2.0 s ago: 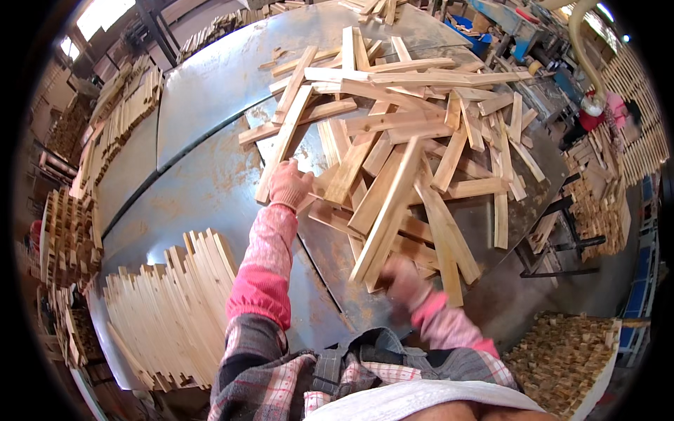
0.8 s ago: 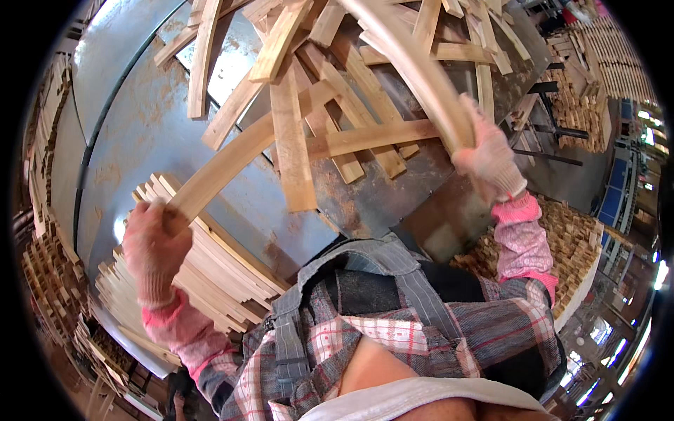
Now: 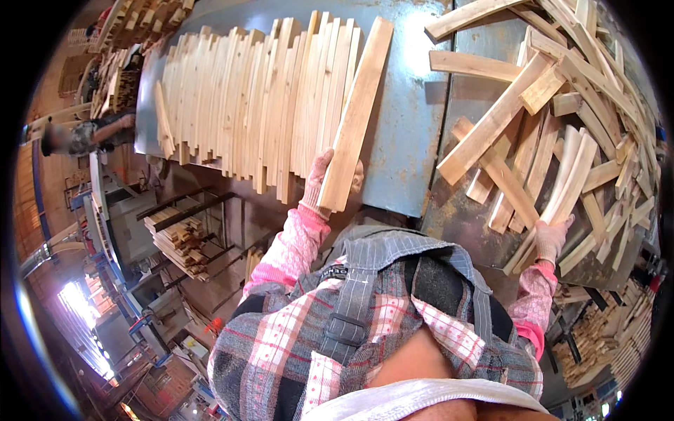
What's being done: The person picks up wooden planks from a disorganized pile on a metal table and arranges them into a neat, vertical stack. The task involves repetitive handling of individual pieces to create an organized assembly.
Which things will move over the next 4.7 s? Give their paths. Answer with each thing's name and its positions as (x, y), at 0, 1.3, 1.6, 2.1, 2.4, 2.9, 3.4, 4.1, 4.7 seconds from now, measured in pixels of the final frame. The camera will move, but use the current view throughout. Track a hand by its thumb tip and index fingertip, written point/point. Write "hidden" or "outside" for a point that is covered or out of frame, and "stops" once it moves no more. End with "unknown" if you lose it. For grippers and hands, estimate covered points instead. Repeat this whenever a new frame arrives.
pale wooden plank: (358, 111) (346, 126) (353, 130) (338, 128) (250, 128) (174, 120) (183, 110) stops
bunch of long wooden planks: (563, 189) (366, 125) (369, 125) (367, 118) (346, 118) (328, 111) (360, 108) (524, 160) (524, 160)
pale wooden plank: hidden hidden hidden hidden hidden hidden (504, 73) (521, 125) (538, 147)
pair of wooden planks: hidden hidden hidden hidden hidden hidden hidden (593, 137) (563, 146)
left hand: (325, 150)/(355, 156) (349, 205)/(356, 211) (369, 219)/(354, 214) (360, 227)/(356, 224) (304, 212)/(313, 204) (198, 152)/(203, 154) (300, 69)/(291, 53) (502, 117)/(497, 104) (522, 165)/(512, 151)
right hand: (539, 221)/(572, 215) (384, 136)/(402, 134) (388, 134)/(403, 132) (394, 134)/(408, 127) (387, 129)/(396, 127) (375, 128)/(390, 128) (358, 131)/(374, 130) (554, 122)/(576, 134) (512, 199)/(551, 196)

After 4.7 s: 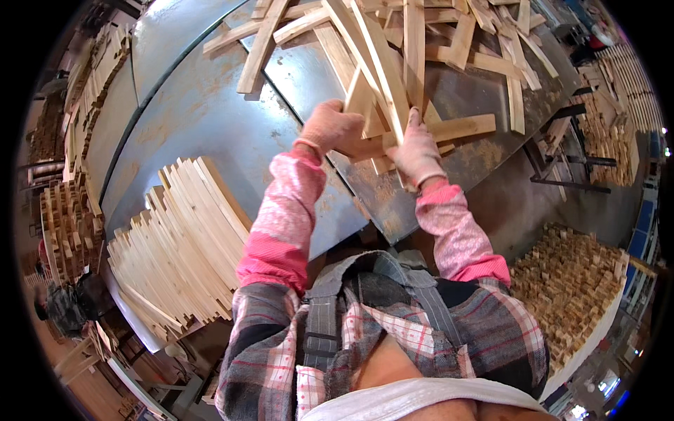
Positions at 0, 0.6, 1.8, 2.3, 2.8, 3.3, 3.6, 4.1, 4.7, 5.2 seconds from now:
pale wooden plank: (358, 97) (258, 191) hidden hidden hidden hidden hidden hidden hidden hidden
pair of wooden planks: (381, 68) (275, 184) hidden hidden hidden hidden hidden hidden hidden hidden
pair of long wooden planks: hidden hidden (302, 26) (278, 47) (193, 69) (282, 173) (291, 176) (262, 184) (251, 179) (251, 179)
pair of wooden planks: hidden hidden (370, 38) (370, 64) (378, 56) (333, 128) (318, 151) (290, 168) (287, 201) (287, 201)
pale wooden plank: (263, 42) (263, 42) (263, 42) (263, 42) (263, 42) (263, 42) (263, 42) (263, 42) (263, 42) (283, 33)
bunch of wooden planks: hidden hidden hidden hidden hidden hidden hidden (353, 83) (349, 61) (362, 111)
left hand: (358, 125)/(346, 124) (303, 253)/(291, 243) (286, 65)/(255, 45) (264, 72)/(252, 49) (221, 74)/(210, 66) (245, 135)/(261, 132) (282, 151)/(283, 154) (260, 154)/(244, 158) (246, 120)/(221, 107) (267, 73)/(259, 70)
right hand: (390, 153)/(421, 111) (294, 231)/(295, 208) (385, 89)/(404, 51) (404, 102)/(419, 68) (409, 98)/(419, 63) (318, 138)/(316, 130) (301, 166)/(292, 153) (274, 183)/(294, 181) (354, 100)/(372, 64) (416, 160)/(393, 148)

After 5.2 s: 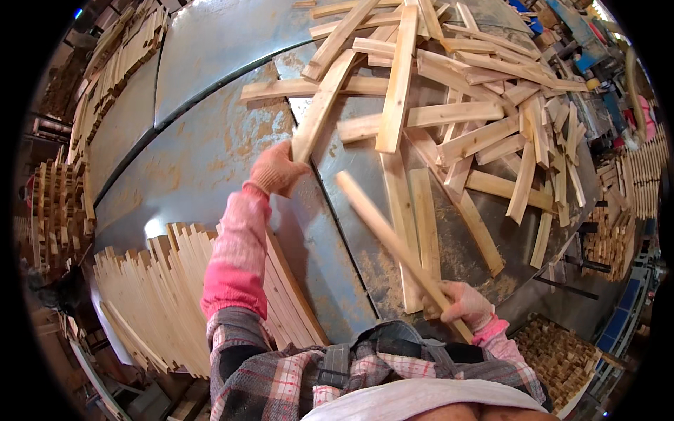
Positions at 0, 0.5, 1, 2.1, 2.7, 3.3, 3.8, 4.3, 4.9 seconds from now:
pale wooden plank: (324, 103) (304, 219) (294, 254) (300, 282) hidden hidden hidden hidden hidden
bunch of wooden planks: (405, 256) (374, 66) (327, 233) (319, 291) hidden hidden hidden hidden hidden
pair of yellowish wooden planks: (413, 234) (413, 234) (413, 234) (424, 230) (370, 256) (324, 250) hidden hidden hidden
knotty wooden plank: (421, 118) (421, 118) (421, 118) (421, 118) (421, 118) (422, 117) (305, 270) (303, 255) hidden
pale wooden plank: hidden hidden hidden hidden hidden hidden (394, 147) (338, 256) (321, 276)
long wooden plank: hidden hidden (460, 207) (460, 207) (460, 207) (460, 207) (460, 207) (460, 207) (338, 275)
left hand: (303, 166)/(293, 154) (322, 283)/(326, 261) (325, 312)/(326, 306) (332, 297)/(316, 272) (335, 298)/(318, 275) (349, 276)/(333, 252) (328, 277)/(311, 255) (366, 273)/(342, 259) (340, 267)/(319, 258)
right hand: (444, 318)/(424, 294) (368, 119)/(401, 94) (348, 281)/(344, 260) (443, 288)/(458, 258) (383, 300)/(390, 270) (407, 125)/(402, 108) (345, 88)/(341, 70) (383, 239)/(399, 208) (349, 291)/(349, 286)

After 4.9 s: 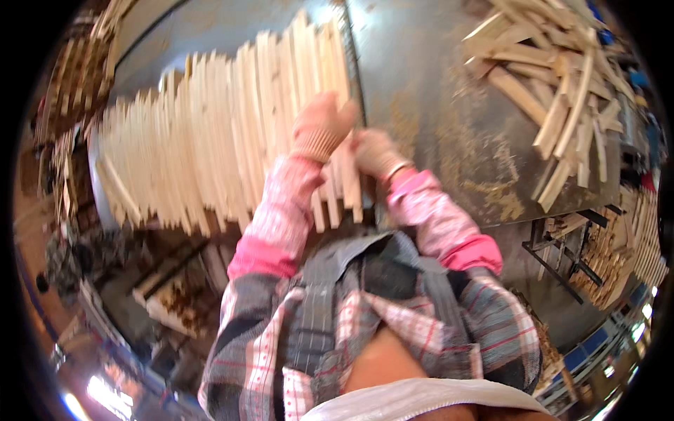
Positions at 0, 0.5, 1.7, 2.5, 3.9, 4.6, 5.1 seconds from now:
long wooden plank: (345, 132) (341, 111) (341, 111) (341, 111) hidden hidden hidden
knotty wooden plank: hidden (507, 53) (387, 102) (388, 132) (355, 103) hidden hidden
pair of wooden planks: hidden hidden (469, 125) (441, 97) (415, 99) (344, 93) (361, 74)
left hand: (351, 109)/(333, 99) (364, 105)/(351, 79) (367, 182)/(374, 169) (387, 225)/(374, 199) (374, 131)/(363, 98) (364, 134)/(353, 106) (382, 131)/(361, 99)
right hand: (351, 150)/(352, 148) (508, 57)/(501, 60) (463, 200)/(462, 187) (440, 147)/(458, 124) (402, 190)/(429, 160) (441, 29)/(447, 33) (368, 91)/(383, 98)

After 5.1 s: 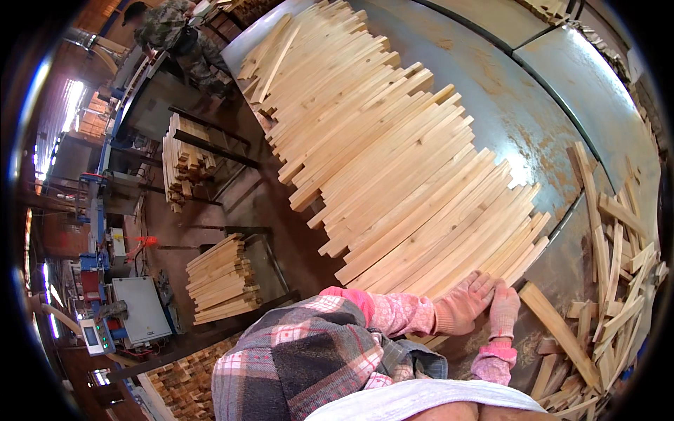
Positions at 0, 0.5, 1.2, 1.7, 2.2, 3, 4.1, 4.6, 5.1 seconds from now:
pair of wooden planks: (511, 268) (469, 223) hidden hidden hidden hidden hidden hidden hidden
tan wooden plank: (560, 332) (560, 332) (557, 373) (564, 314) (516, 302) (491, 257) (509, 216) hidden hidden
thick wooden plank: hidden hidden hidden hidden hidden (572, 365) (505, 240) hidden hidden
pair of wooden planks: hidden hidden hidden hidden hidden hidden (607, 287) (599, 288) (582, 335)
long tan wooden plank: hidden hidden hidden hidden hidden hidden (613, 239) (593, 259) (561, 296)
left hand: (474, 315)/(492, 283) (449, 253)/(464, 225) (590, 292)/(590, 282) (588, 317)/(584, 310) (565, 253)/(565, 254) (494, 287)/(497, 252) (514, 253)/(526, 227) (588, 237)/(595, 213) (606, 241)/(615, 219)
right hand: (498, 280)/(495, 290) (464, 230)/(463, 235) (543, 361)/(552, 351) (627, 303)/(637, 294) (611, 332)/(616, 331) (567, 359)/(561, 357) (619, 297)/(625, 301) (574, 332)/(587, 324) (554, 379)/(570, 369)

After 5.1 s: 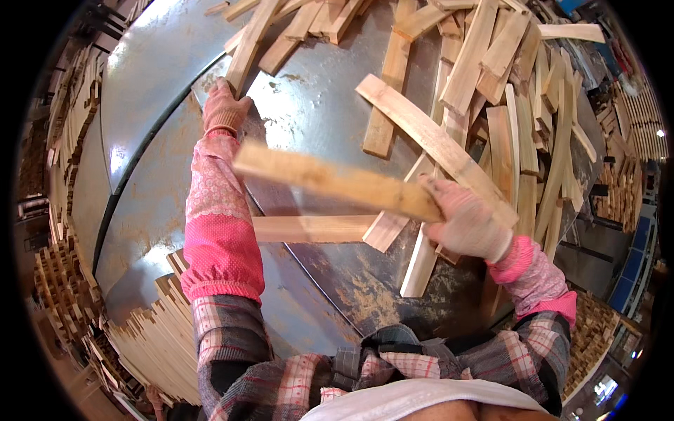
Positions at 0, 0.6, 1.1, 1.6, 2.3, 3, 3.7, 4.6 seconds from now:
pair of wooden planks: (353, 184) (373, 137) (263, 312) (268, 323) (277, 331) hidden hidden hidden
pale wooden plank: (251, 42) (231, 246) (244, 325) (245, 313) (245, 313) hidden hidden hidden
long tan wooden plank: (311, 228) (311, 228) (311, 228) (255, 222) (291, 356) (291, 356) (291, 356) hidden
short wooden plank: hidden hidden hidden hidden hidden (236, 343) (223, 393) (342, 418)
left hand: (249, 98)/(224, 82) (257, 316)/(269, 274) (323, 375)/(315, 372) (300, 349)/(272, 338) (284, 382)/(267, 377) (290, 380)/(269, 376) (254, 400)/(250, 393) outside/(349, 420)
right hand: (428, 225)/(427, 176) (426, 211)/(431, 165) (293, 349)/(296, 324) (334, 219)/(326, 186) (307, 338)/(304, 317) (181, 288)/(179, 269) (194, 315)/(188, 291) (284, 296)/(289, 285)

